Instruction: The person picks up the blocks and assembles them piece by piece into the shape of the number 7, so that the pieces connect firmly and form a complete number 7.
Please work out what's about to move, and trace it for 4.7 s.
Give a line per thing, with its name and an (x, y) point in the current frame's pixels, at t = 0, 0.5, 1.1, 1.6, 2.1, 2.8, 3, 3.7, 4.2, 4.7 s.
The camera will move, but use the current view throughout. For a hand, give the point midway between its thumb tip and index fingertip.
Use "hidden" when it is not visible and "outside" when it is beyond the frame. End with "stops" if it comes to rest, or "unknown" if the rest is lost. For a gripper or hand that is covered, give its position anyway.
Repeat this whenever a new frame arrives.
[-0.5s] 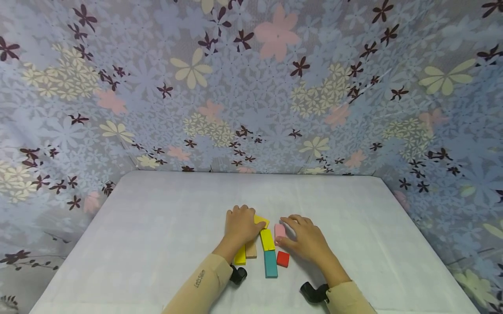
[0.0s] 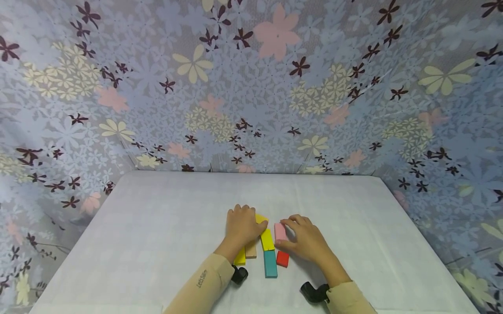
golden yellow block: (260, 221) (260, 219) (259, 215) (250, 210) (226, 213) (209, 232) (208, 236) (208, 242) stops
pink block: (280, 235) (281, 233) (280, 232) (280, 231) (282, 230) (292, 235) (294, 237) (302, 248) (303, 258) (301, 263)
left hand: (267, 217) (266, 216) (266, 215) (257, 210) (234, 212) (219, 231) (219, 236) (219, 241) stops
right hand: (284, 231) (283, 231) (281, 231) (281, 231) (284, 230) (294, 233) (297, 235) (303, 246) (304, 257) (301, 262)

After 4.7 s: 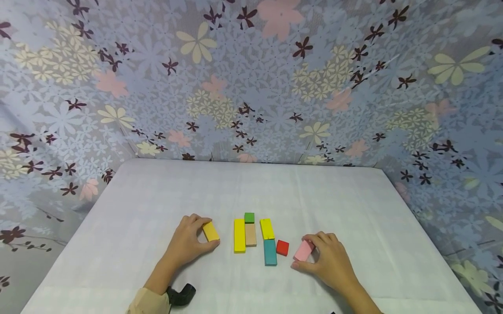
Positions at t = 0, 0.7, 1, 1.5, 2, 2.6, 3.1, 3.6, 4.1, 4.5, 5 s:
right hand: (302, 250) (302, 251) (302, 251) (299, 238) (284, 223) (271, 227) (271, 225) (270, 224) (271, 224) (271, 225) (274, 222)

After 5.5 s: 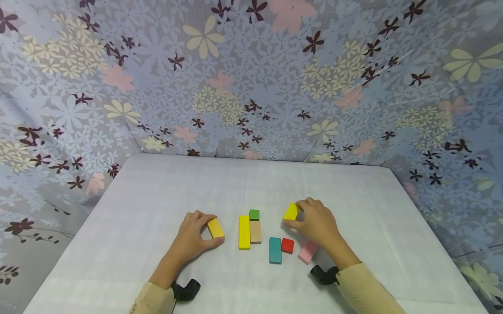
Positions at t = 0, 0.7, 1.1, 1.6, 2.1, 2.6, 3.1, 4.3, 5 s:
short bright yellow block: (291, 213) (312, 221) (316, 225) (317, 228) (317, 229) (315, 229) stops
right hand: (296, 215) (317, 222) (319, 226) (320, 229) (320, 230) (319, 229) (316, 221) (259, 227) (257, 229)

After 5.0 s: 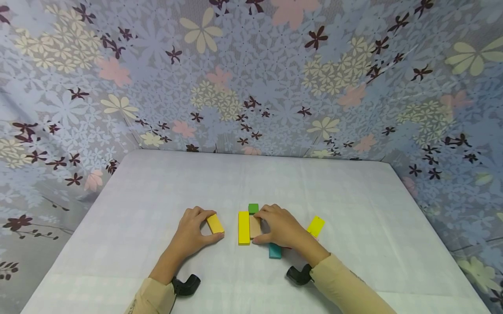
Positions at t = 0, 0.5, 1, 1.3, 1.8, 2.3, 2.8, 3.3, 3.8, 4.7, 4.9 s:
natural wood block: (255, 227) (268, 216) (295, 203) (307, 199) (324, 202) (327, 209) (326, 211) stops
right hand: (259, 228) (273, 217) (301, 203) (313, 200) (329, 202) (330, 208) (330, 210) (330, 211) (330, 211) (289, 204) (272, 209)

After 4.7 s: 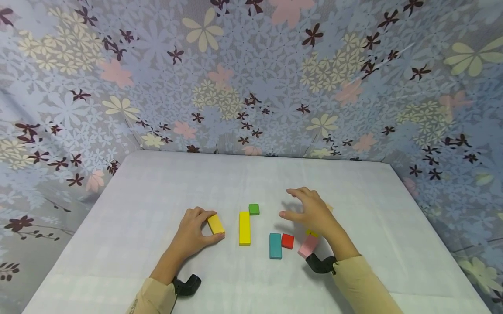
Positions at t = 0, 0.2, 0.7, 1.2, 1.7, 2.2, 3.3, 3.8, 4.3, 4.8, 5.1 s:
long yellow block: (244, 229) (244, 229) (244, 229) (244, 228) (244, 228) (253, 218) (330, 190) (340, 191) (339, 193) stops
right hand: (289, 202) (272, 207) (250, 224) (247, 226) (245, 228) (255, 217) (331, 186) (342, 186) (339, 190) stops

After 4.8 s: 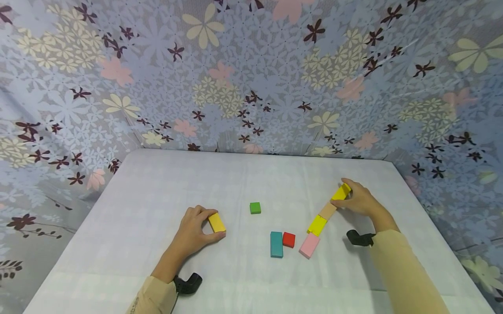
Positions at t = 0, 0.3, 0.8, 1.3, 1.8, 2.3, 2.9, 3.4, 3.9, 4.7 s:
red cube: (288, 240) (288, 240) (288, 240) (288, 240) (288, 240) (288, 240) (287, 236) (302, 212) (327, 189) (348, 182)
right hand: (341, 190) (341, 190) (340, 192) (338, 193) (317, 198) (290, 229) (288, 239) (303, 214) (328, 190) (349, 180)

